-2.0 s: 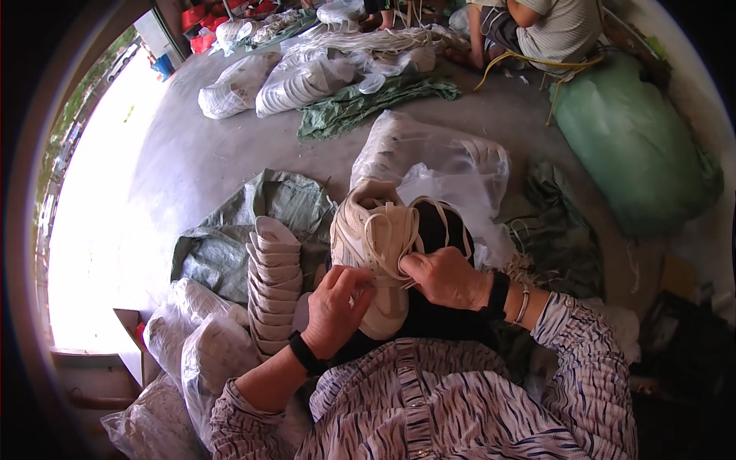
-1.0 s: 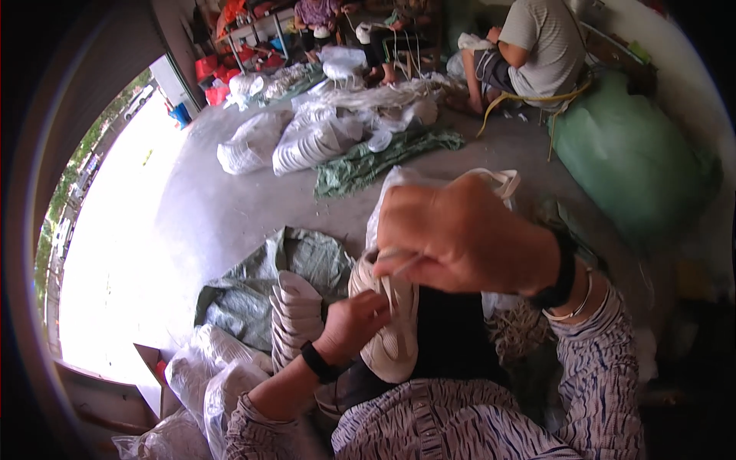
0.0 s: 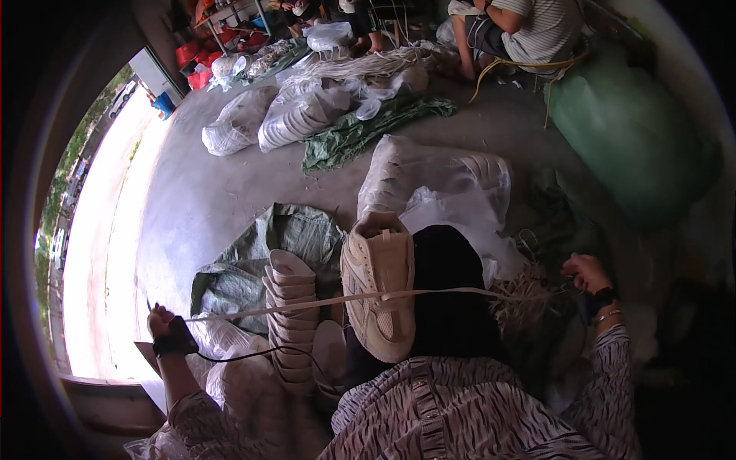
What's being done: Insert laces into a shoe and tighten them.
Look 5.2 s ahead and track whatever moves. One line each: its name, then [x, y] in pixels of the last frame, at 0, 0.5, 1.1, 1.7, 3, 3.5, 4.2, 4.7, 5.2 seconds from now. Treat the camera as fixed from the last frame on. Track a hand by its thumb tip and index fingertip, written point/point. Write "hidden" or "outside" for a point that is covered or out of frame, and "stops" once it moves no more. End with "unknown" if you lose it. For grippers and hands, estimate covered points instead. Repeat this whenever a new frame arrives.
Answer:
beige flat shoelace: [379, 296] [377, 299] [387, 300] [388, 306] [403, 300] [395, 300] [411, 304] [375, 299] [384, 292]
left hand: [149, 302]/[154, 309] [279, 284]/[282, 285] [349, 297]/[356, 299] [362, 304]/[364, 317] [382, 289]/[392, 271] [390, 281]/[395, 260] [400, 280]/[399, 270] [366, 269]/[364, 265] [156, 289]/[163, 294]
right hand: [574, 252]/[567, 264] [438, 262]/[426, 250] [421, 290]/[425, 285] [419, 295]/[417, 294] [419, 296]/[405, 286] [418, 300]/[413, 292] [419, 291]/[417, 286] [382, 311]/[372, 296] [603, 200]/[603, 200]

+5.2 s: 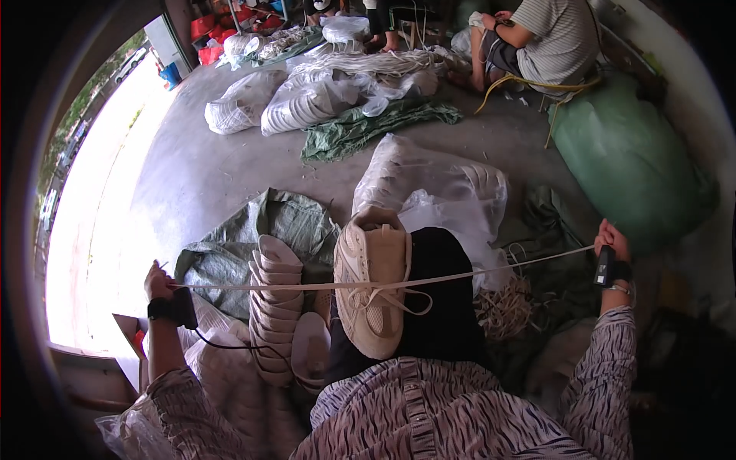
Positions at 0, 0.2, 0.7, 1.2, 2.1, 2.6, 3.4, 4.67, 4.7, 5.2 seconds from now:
beige flat shoelace: [376, 287] [373, 292] [378, 295] [383, 291] [372, 285] [365, 283] [376, 283] [388, 294] [387, 295] [358, 298]
left hand: [153, 259]/[159, 264] [257, 259]/[259, 246] [353, 297]/[351, 293] [362, 292]/[351, 284] [255, 232]/[249, 231] [219, 258]/[214, 260] [316, 275]/[321, 263] [364, 281]/[363, 276] [364, 279]/[365, 272] [356, 285]/[352, 276]
right hand: [605, 223]/[605, 223] [526, 217]/[522, 218] [431, 292]/[430, 291] [466, 249]/[466, 249] [409, 311]/[398, 302] [423, 281]/[422, 271] [446, 266]/[441, 251] [414, 286]/[410, 278] [414, 284]/[412, 276] [395, 279]/[394, 263]

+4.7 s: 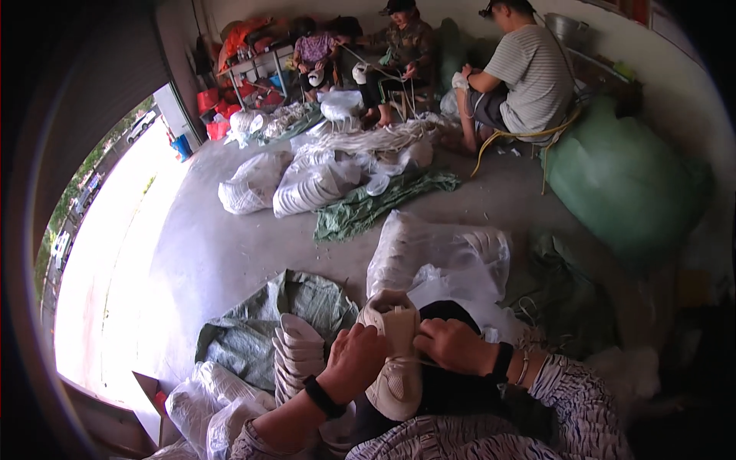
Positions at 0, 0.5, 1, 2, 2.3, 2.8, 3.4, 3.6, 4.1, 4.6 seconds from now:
beige flat shoelace: [401, 362] [376, 368] [388, 359] [385, 351] [390, 353] [395, 351] [394, 350] [392, 352] [388, 350] [388, 347]
left hand: [380, 350]/[380, 345] [373, 356]/[369, 349] [375, 337]/[381, 329] [237, 306]/[253, 303] [315, 338]/[337, 354] [366, 347]/[362, 346] [356, 342]/[350, 345] [356, 338]/[354, 337] [312, 318]/[311, 315] [271, 320]/[275, 315]
right hand: [425, 351]/[423, 343] [408, 348]/[406, 334] [405, 344]/[406, 339] [568, 239]/[560, 247] [527, 269]/[522, 280] [495, 283]/[498, 293] [422, 370]/[421, 368] [433, 364]/[429, 357] [427, 364]/[422, 360] [435, 331]/[432, 326]

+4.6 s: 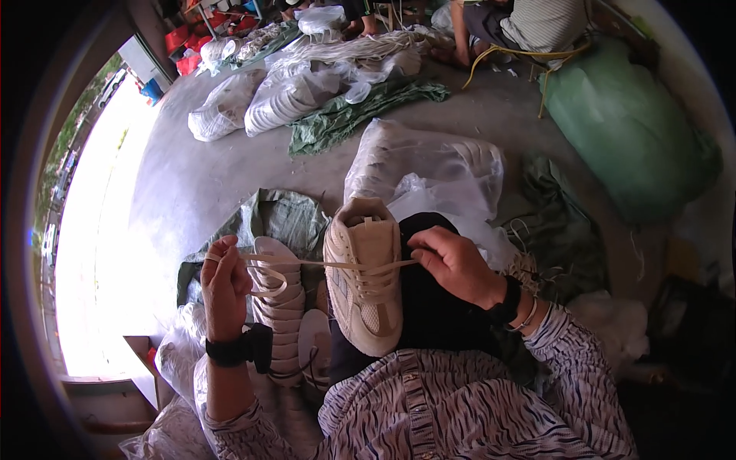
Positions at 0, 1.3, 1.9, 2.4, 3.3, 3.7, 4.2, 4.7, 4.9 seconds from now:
beige flat shoelace: [363, 269] [371, 276] [375, 277] [369, 274] [361, 283] [366, 282] [386, 278] [393, 275] [399, 276]
left hand: [230, 247]/[234, 240] [326, 271]/[332, 270] [352, 281]/[350, 289] [345, 277]/[344, 282] [368, 249]/[372, 237] [360, 242]/[362, 238] [353, 267]/[358, 257] [359, 269]/[371, 246] [362, 266]/[369, 238]
right hand: [419, 250]/[415, 243] [406, 261]/[411, 259] [406, 267]/[403, 265] [407, 267]/[402, 266] [400, 259]/[393, 252] [394, 229]/[391, 226] [426, 247]/[417, 246] [437, 239]/[426, 232] [431, 240]/[422, 234]

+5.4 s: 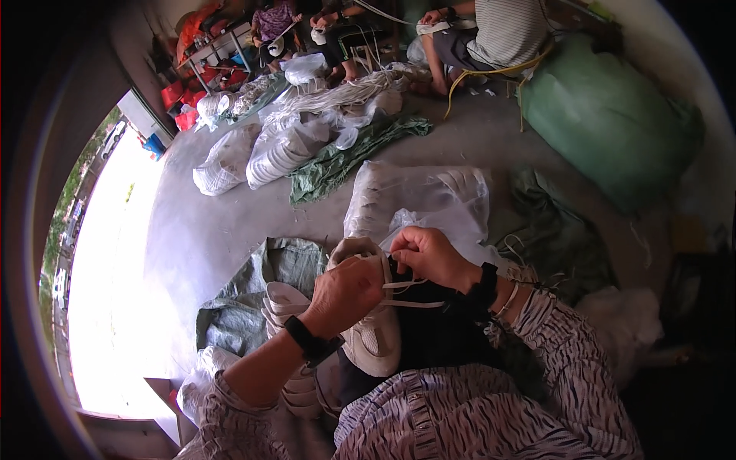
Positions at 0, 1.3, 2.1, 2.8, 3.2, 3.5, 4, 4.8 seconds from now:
beige sneaker: [368, 308] [355, 298] [367, 308] stops
beige flat shoelace: [398, 297] [350, 308] [363, 313] [366, 304] [373, 299] [360, 297] [361, 301] [367, 300]
left hand: [377, 287]/[372, 282] [391, 329]/[396, 323] [352, 296]/[356, 285] [350, 290]/[347, 286] [361, 315]/[367, 334] [253, 286]/[265, 278] [203, 293]/[210, 281] [340, 320]/[343, 316]
right hand: [395, 256]/[393, 254] [382, 293]/[381, 287] [372, 293]/[378, 290] [382, 276]/[391, 273] [388, 290]/[397, 282] [398, 285]/[408, 280] [477, 207]/[488, 233] [403, 278]/[398, 279]

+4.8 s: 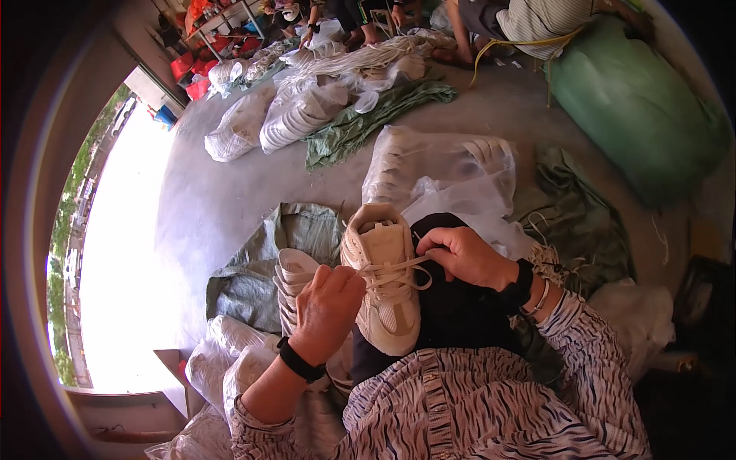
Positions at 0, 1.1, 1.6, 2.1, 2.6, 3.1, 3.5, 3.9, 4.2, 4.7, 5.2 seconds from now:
beige flat shoelace: [388, 274] [389, 273] [381, 265] [383, 269] [389, 271] [387, 274] [389, 275] [391, 276] [388, 280] [389, 277] [414, 265]
left hand: [358, 294]/[361, 290] [357, 290]/[350, 292] [284, 233]/[286, 228] [243, 259]/[244, 251] [302, 265]/[304, 254] [355, 270]/[356, 275] [358, 271]/[362, 279] [365, 269]/[361, 263] [356, 281]/[364, 260] [356, 270]/[372, 255] [400, 280]/[403, 266]
right hand: [428, 253]/[422, 253] [425, 295]/[427, 283] [432, 261]/[433, 259] [429, 259]/[430, 254] [481, 223]/[471, 201] [423, 260]/[425, 258] [424, 261]/[419, 257] [422, 253]/[420, 248] [416, 267]/[407, 256] [403, 256]/[400, 246] [418, 242]/[425, 235]

